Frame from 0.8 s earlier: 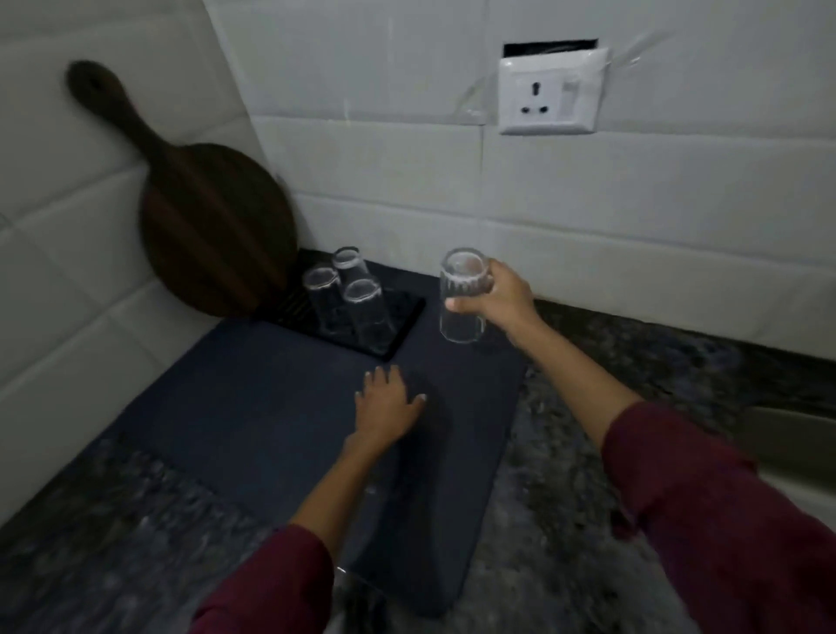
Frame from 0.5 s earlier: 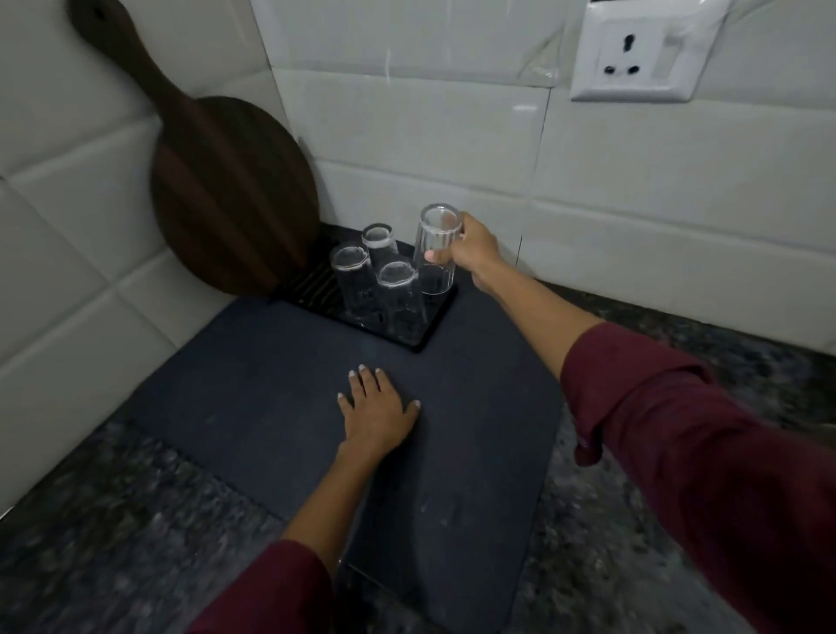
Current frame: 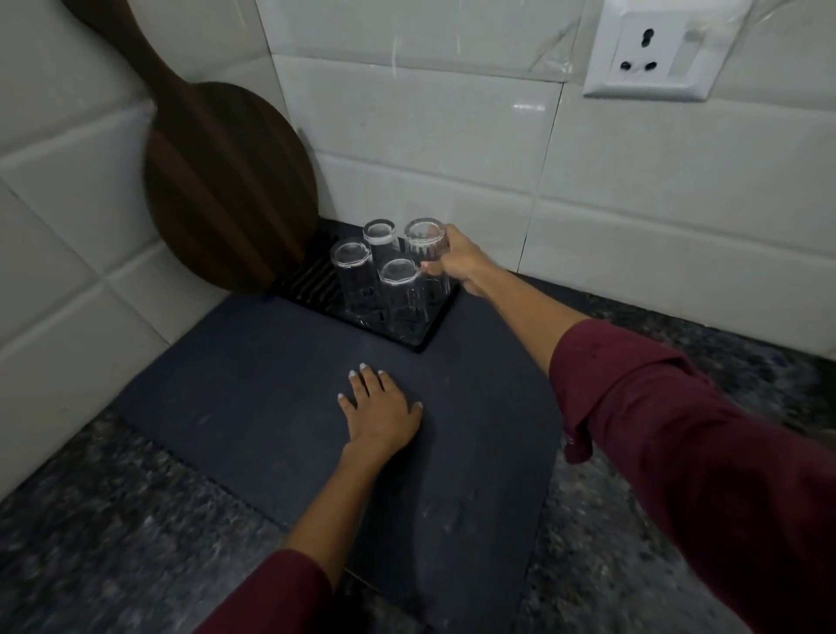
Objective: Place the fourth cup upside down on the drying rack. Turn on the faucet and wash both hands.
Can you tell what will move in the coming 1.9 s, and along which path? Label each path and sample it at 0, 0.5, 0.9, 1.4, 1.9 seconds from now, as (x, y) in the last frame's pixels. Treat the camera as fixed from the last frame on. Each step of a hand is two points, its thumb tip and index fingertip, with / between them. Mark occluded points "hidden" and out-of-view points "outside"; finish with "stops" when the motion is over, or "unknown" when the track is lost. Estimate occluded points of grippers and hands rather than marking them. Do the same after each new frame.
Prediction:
left hand: (417, 400)/(376, 367) (511, 403)/(510, 372) (628, 455)/(638, 425) outside outside
right hand: (422, 274)/(429, 236) (532, 421)/(554, 377) (678, 550)/(684, 491) outside outside

